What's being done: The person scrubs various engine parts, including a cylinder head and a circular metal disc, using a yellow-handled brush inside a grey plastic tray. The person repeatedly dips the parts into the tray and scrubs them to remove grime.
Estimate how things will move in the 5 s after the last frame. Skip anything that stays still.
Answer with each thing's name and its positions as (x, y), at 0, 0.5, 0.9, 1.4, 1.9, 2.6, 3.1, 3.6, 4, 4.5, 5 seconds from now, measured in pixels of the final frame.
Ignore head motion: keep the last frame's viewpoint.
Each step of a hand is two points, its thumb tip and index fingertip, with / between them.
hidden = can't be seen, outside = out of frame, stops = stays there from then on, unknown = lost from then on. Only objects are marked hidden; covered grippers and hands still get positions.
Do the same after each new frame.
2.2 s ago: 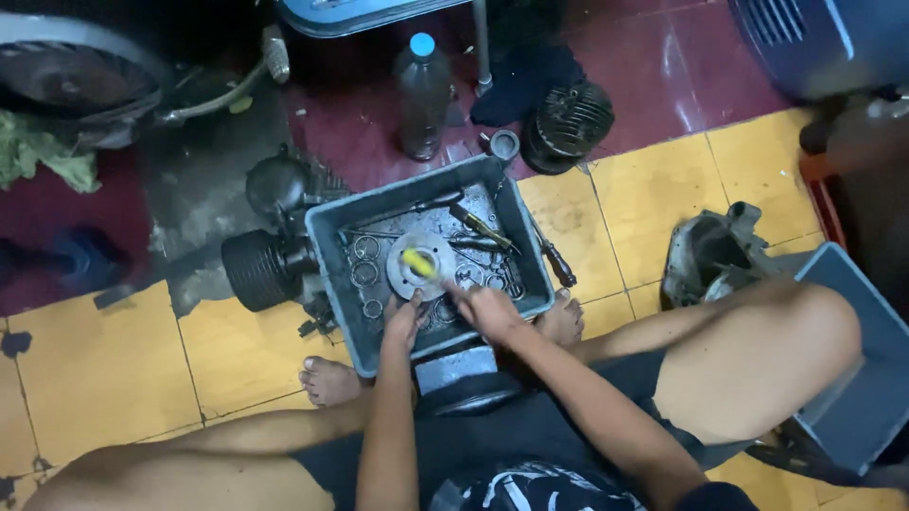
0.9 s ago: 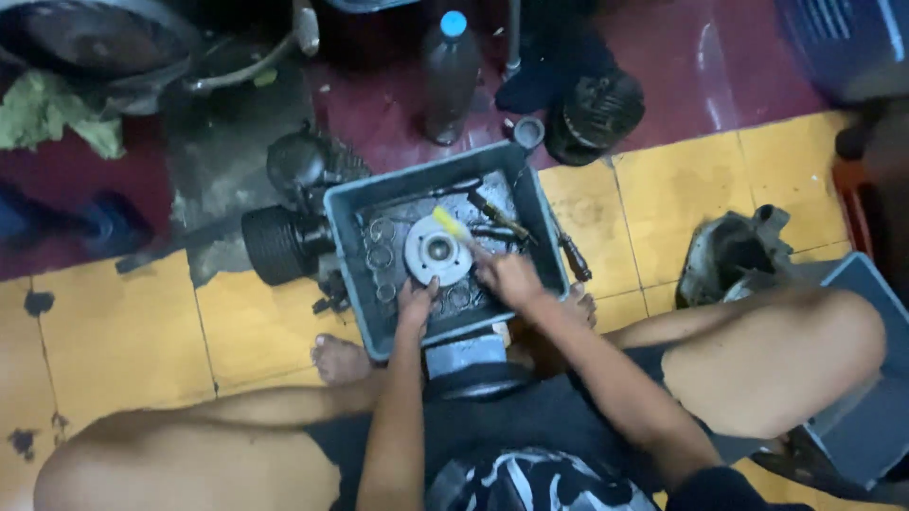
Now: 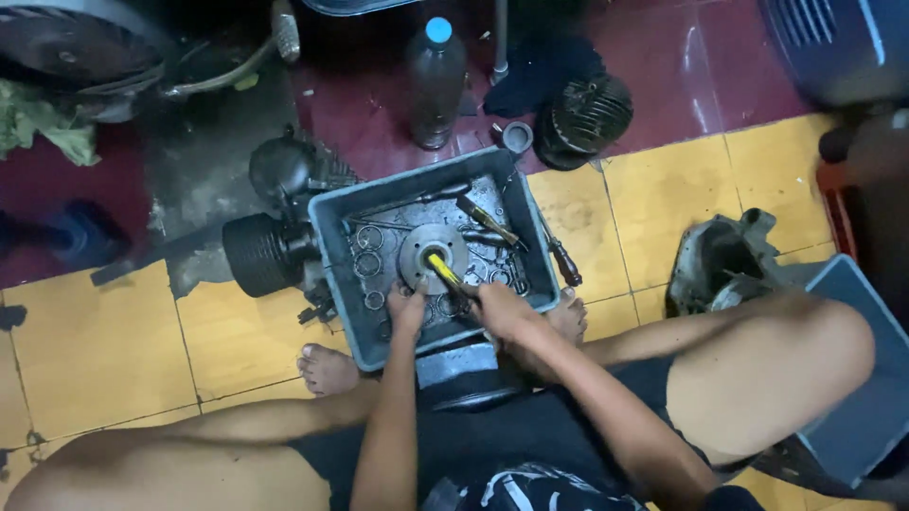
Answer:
yellow wire brush: (454, 282) (459, 279) (460, 281) (461, 267) (444, 280) (450, 279) (448, 270) (449, 248) (493, 207) (503, 205) (501, 202)
left hand: (427, 277)/(409, 276) (425, 275)/(408, 277) (425, 271)/(410, 274) (421, 269)/(409, 277) (419, 270)/(404, 281) (419, 269)/(401, 278) (421, 269)/(400, 278) (416, 269)/(403, 275) (414, 272)/(402, 273) (433, 274)/(384, 264) (413, 297)/(402, 261)
right hand: (471, 310)/(473, 318) (473, 314)/(472, 315) (465, 309)/(466, 311) (466, 294)/(475, 294) (463, 305)/(464, 305) (455, 297)/(458, 297) (456, 297)/(463, 302) (462, 274)/(462, 270) (487, 236)/(487, 232) (496, 242)/(499, 212) (503, 257)/(501, 235)

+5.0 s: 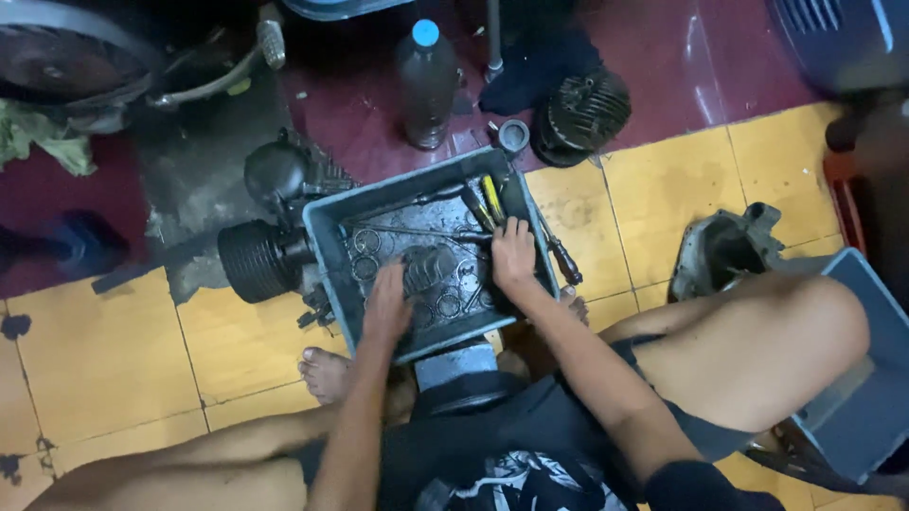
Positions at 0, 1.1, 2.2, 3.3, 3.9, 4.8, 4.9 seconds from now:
round finned metal cylinder head: (426, 268) (394, 257) (400, 262) (400, 258) (422, 275) stops
small dark paintbrush: (484, 216) (452, 228) (455, 222) (458, 237) (458, 248) (455, 236) (440, 253)
left hand: (413, 299)/(401, 263) (390, 285)/(372, 254) (391, 291)/(380, 254) (399, 286)/(380, 252) (381, 260)/(381, 274) (390, 265)/(378, 275) (389, 268)/(376, 275)
right hand: (503, 256)/(502, 234) (462, 227)/(458, 222) (457, 220)/(454, 216) (454, 247)/(456, 247) (451, 250)/(449, 245) (446, 230)/(445, 226) (431, 255)/(431, 253)

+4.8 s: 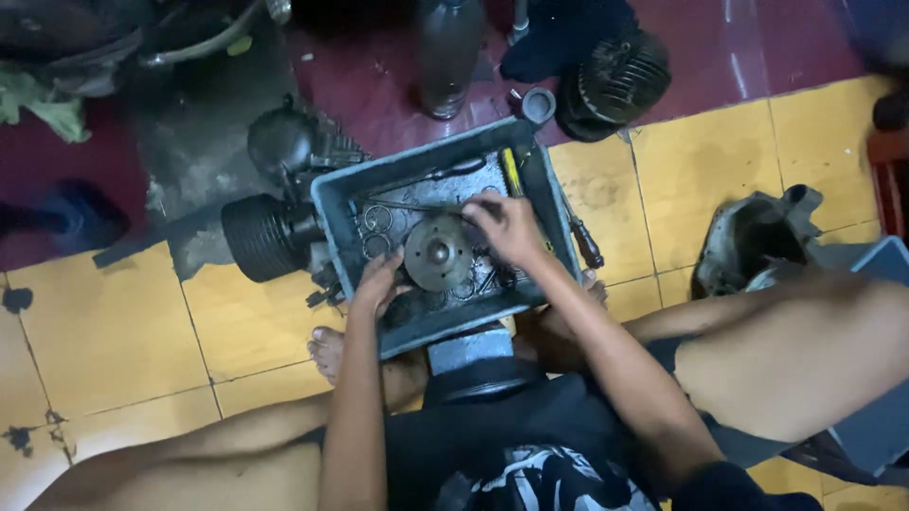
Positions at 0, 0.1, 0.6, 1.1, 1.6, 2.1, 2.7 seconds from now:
small dark paintbrush: (479, 220) (461, 238) (472, 239) (469, 236) (466, 233) (433, 298) (458, 270)
right hand: (465, 210)/(463, 206) (448, 237)/(448, 234) (457, 240)/(458, 241) (441, 273)/(438, 271) (476, 233)/(476, 232) (429, 300)/(431, 302) (450, 287)/(449, 285)

